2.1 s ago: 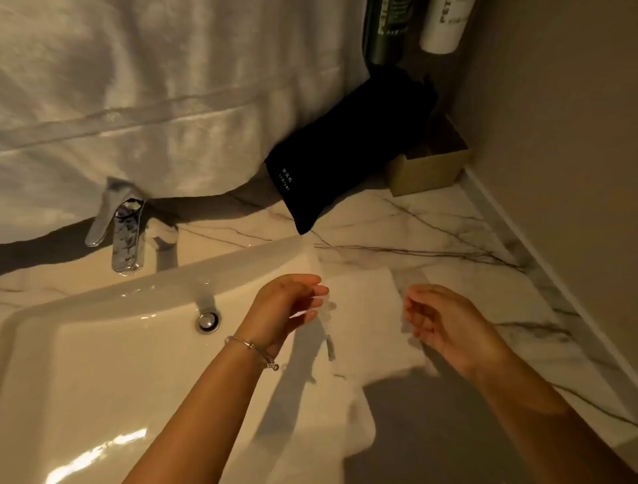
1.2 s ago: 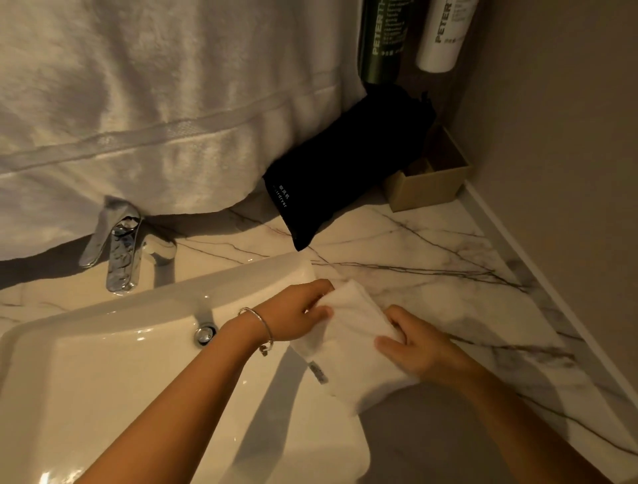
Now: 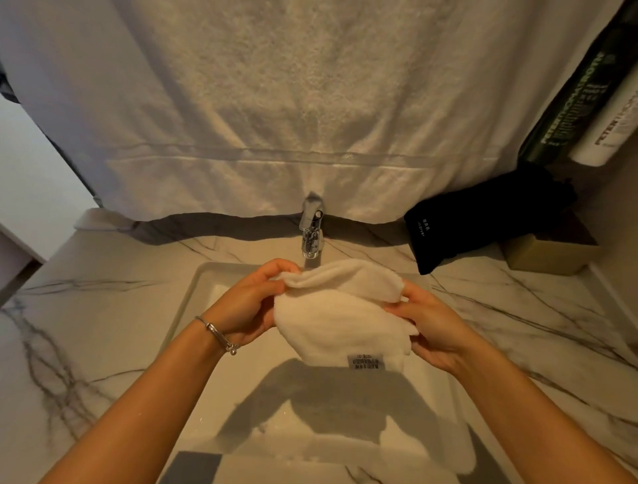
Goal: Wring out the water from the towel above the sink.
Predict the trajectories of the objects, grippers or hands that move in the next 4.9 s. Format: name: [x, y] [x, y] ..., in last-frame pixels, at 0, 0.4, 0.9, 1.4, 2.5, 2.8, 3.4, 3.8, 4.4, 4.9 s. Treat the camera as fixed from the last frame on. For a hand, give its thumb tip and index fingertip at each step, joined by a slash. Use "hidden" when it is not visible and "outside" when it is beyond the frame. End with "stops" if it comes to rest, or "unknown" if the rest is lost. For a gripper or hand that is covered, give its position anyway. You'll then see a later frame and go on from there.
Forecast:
small white towel: [342, 314] [352, 303] [343, 301] [350, 292] [370, 328] [370, 332] [344, 320] [347, 325] [349, 312] [362, 308]
left hand: [294, 282]/[304, 275] [321, 284]/[312, 266] [303, 282]/[309, 269] [300, 284]/[316, 269] [345, 329]/[351, 315] [341, 323]/[355, 303] [351, 352]/[356, 344] [327, 337]/[330, 318] [337, 310]/[341, 286] [352, 346]/[358, 312]
right hand: [376, 308]/[366, 286] [382, 282]/[382, 284] [373, 288]/[366, 269] [384, 302]/[381, 274] [388, 276]/[360, 301] [383, 298]/[342, 322] [358, 354]/[355, 302] [351, 347]/[350, 321] [356, 342]/[345, 333] [372, 307]/[371, 283]

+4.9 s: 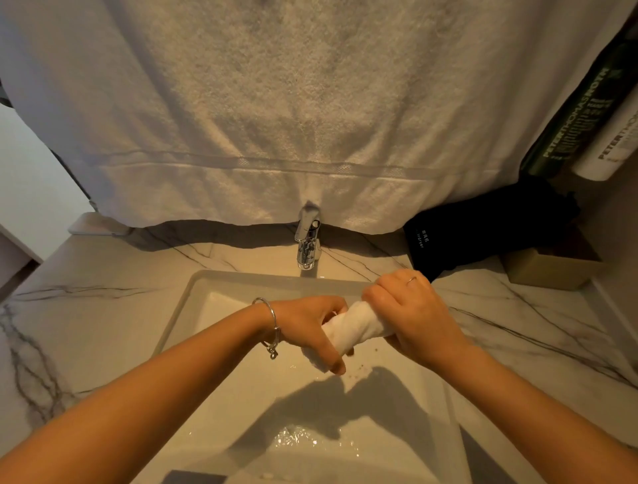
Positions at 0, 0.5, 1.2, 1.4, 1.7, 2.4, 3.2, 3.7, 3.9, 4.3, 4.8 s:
small white towel: [356, 325] [357, 315] [365, 309] [368, 304] [364, 316] [344, 307] [357, 294] [357, 299] stops
left hand: [344, 366]/[352, 329] [336, 328]/[337, 314] [346, 308]/[345, 287] [348, 294]/[348, 276] [353, 349]/[354, 326] [336, 321]/[336, 307] [342, 291]/[343, 268] [339, 295]/[341, 272] stops
right hand: [366, 325]/[366, 300] [374, 319]/[369, 299] [354, 355]/[361, 338] [366, 339]/[366, 333] [375, 317]/[374, 296] [370, 306]/[354, 281] [349, 327]/[346, 313] [351, 335]/[344, 316] [350, 335]/[344, 317] [351, 337]/[345, 320] [349, 337]/[341, 321]

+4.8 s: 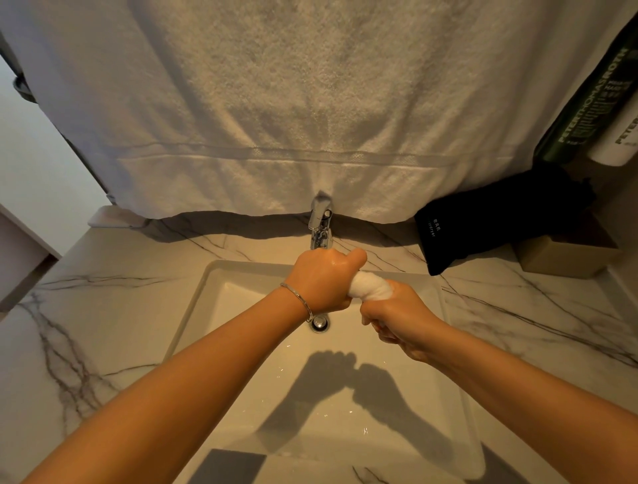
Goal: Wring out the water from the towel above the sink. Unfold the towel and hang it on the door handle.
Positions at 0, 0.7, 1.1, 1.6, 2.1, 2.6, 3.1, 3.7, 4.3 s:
small white towel: [369, 286] [371, 292] [374, 289] [379, 256] [387, 231] [374, 276] [367, 292] [376, 317] [365, 303]
left hand: [352, 284]/[353, 260] [353, 286]/[355, 265] [351, 278]/[356, 261] [357, 251]/[361, 231] [359, 229]/[356, 212] [362, 285]/[357, 274] [353, 315]/[354, 279] [358, 288]/[360, 287] [386, 267]/[378, 279]
right hand: [364, 320]/[356, 305] [366, 327]/[368, 316] [365, 327]/[375, 318] [376, 288]/[371, 274] [382, 269]/[381, 252] [382, 296]/[383, 286] [380, 314]/[380, 283] [376, 311]/[392, 323] [371, 295]/[376, 271]

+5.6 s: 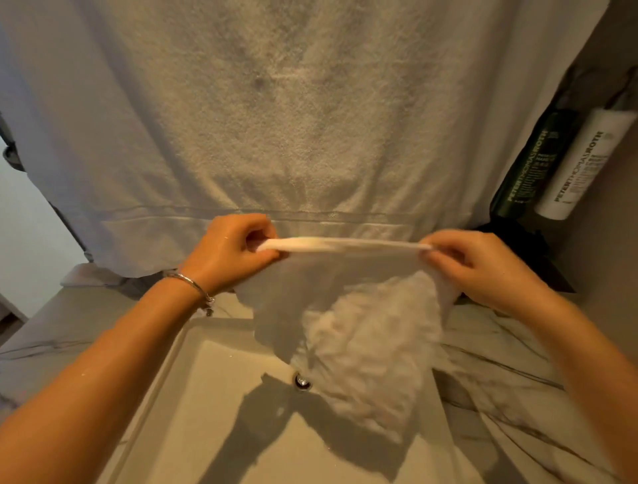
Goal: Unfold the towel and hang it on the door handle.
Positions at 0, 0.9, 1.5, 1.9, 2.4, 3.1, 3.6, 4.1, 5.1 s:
small white towel: [354, 324] [351, 301] [361, 331] [364, 302] [341, 332] [367, 335] outside hidden hidden
left hand: [290, 255]/[274, 253] [277, 282]/[258, 279] [275, 269]/[267, 268] [287, 288]/[275, 282] [285, 247]/[266, 250] [309, 271]/[289, 267] [593, 385]/[594, 388] unknown
right hand: [418, 252]/[408, 259] [418, 275]/[411, 284] [431, 287]/[414, 289] [423, 282]/[418, 288] [444, 250]/[438, 265] [503, 275]/[493, 273] unknown

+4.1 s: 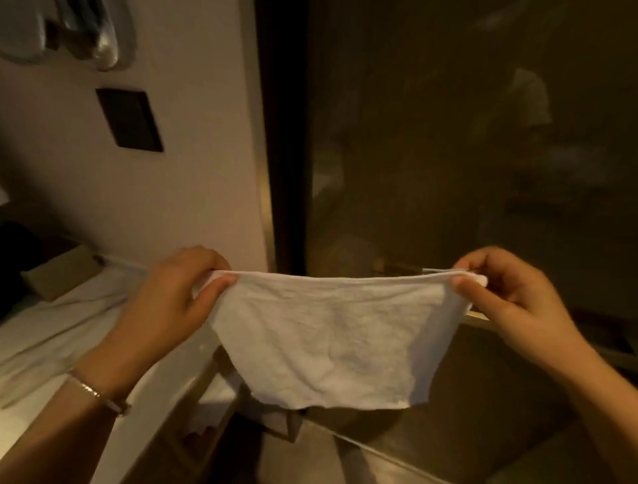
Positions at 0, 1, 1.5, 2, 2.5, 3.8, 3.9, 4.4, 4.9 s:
small white towel: [337, 341] [495, 313] [485, 325] [488, 333] [475, 340] [469, 349] stops
left hand: [236, 278]/[236, 281] [426, 264]/[415, 272] [406, 299]/[421, 297] [381, 310]/[380, 287] [395, 320]/[398, 317] [400, 342]/[401, 333] [396, 342]/[397, 334] [408, 339]/[402, 334] [395, 343]/[397, 334]
right hand: [458, 279]/[448, 278] [587, 310]/[586, 302] [570, 351]/[554, 322] [586, 352]/[580, 336] [562, 357]/[557, 350] [548, 379]/[540, 378] [550, 380]/[540, 379] [549, 377]/[544, 371] [554, 384]/[546, 386]

